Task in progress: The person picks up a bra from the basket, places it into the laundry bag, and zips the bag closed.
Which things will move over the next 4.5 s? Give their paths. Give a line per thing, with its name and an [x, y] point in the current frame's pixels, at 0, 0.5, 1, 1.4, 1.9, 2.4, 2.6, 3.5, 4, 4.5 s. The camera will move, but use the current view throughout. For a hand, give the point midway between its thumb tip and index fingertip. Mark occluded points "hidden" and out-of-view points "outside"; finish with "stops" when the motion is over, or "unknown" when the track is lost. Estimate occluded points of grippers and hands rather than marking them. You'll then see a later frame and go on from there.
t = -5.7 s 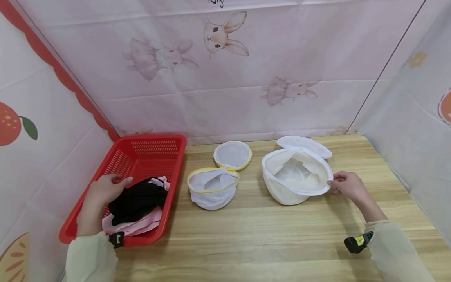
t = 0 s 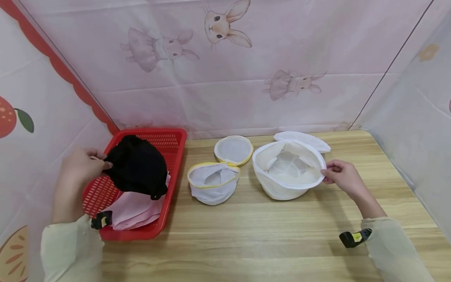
black bra: hidden [173, 152] [225, 152] [253, 146] [276, 146] [285, 153] [285, 159] [284, 166] stops
right hand: [318, 169] [315, 169] [312, 170] [312, 172] [311, 172] [309, 173] [309, 172] [312, 156] [301, 156] [296, 156]

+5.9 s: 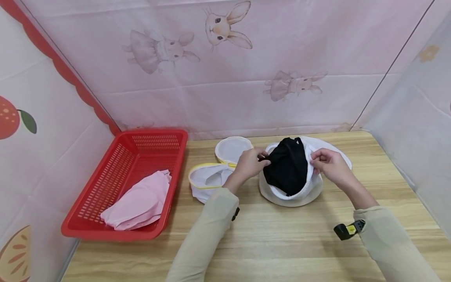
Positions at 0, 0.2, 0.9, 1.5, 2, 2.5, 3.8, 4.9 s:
black bra: [287, 167] [286, 167] [288, 167] [287, 162] [291, 168] [293, 170] [279, 171] [276, 178]
large white mesh laundry bag: [290, 175] [290, 175] [291, 176] [293, 177] [295, 179] [296, 178] [277, 180] [275, 181]
left hand: [266, 159] [266, 161] [265, 160] [271, 156] [261, 157] [267, 165] [255, 165] [252, 166]
right hand: [307, 161] [306, 161] [306, 175] [298, 167] [313, 176] [314, 180] [290, 157] [269, 164]

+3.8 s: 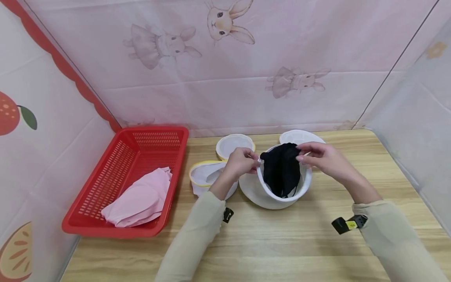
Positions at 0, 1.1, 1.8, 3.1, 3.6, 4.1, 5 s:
black bra: [281, 169] [278, 172] [277, 180] [278, 184] [280, 184] [279, 185] [273, 174]
left hand: [257, 162] [254, 163] [254, 164] [255, 167] [254, 168] [250, 170] [246, 172]
right hand: [293, 155] [271, 162] [264, 172] [262, 171] [262, 181] [260, 183] [299, 174]

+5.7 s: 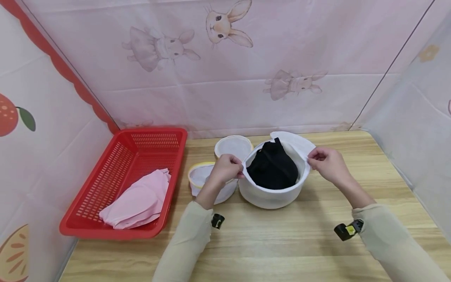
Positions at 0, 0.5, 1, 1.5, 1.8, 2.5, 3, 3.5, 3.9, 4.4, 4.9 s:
right hand: [305, 161] [306, 170] [320, 162] [316, 166] [312, 165] [319, 158] [323, 147] [323, 139] [322, 138] [322, 149] [327, 164]

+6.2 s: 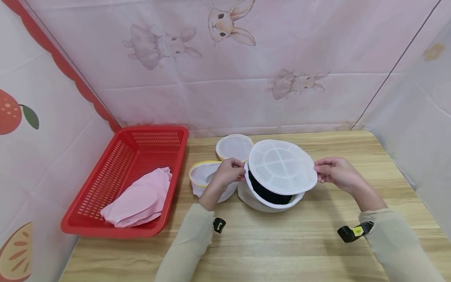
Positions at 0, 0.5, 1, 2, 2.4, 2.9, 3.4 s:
large white mesh laundry bag: [277, 176] [276, 177] [275, 178] [275, 186] stops
left hand: [241, 169] [242, 165] [244, 167] [244, 183] [243, 185] stops
right hand: [309, 168] [304, 174] [303, 179] [297, 158] [290, 156] [291, 160] [297, 164]

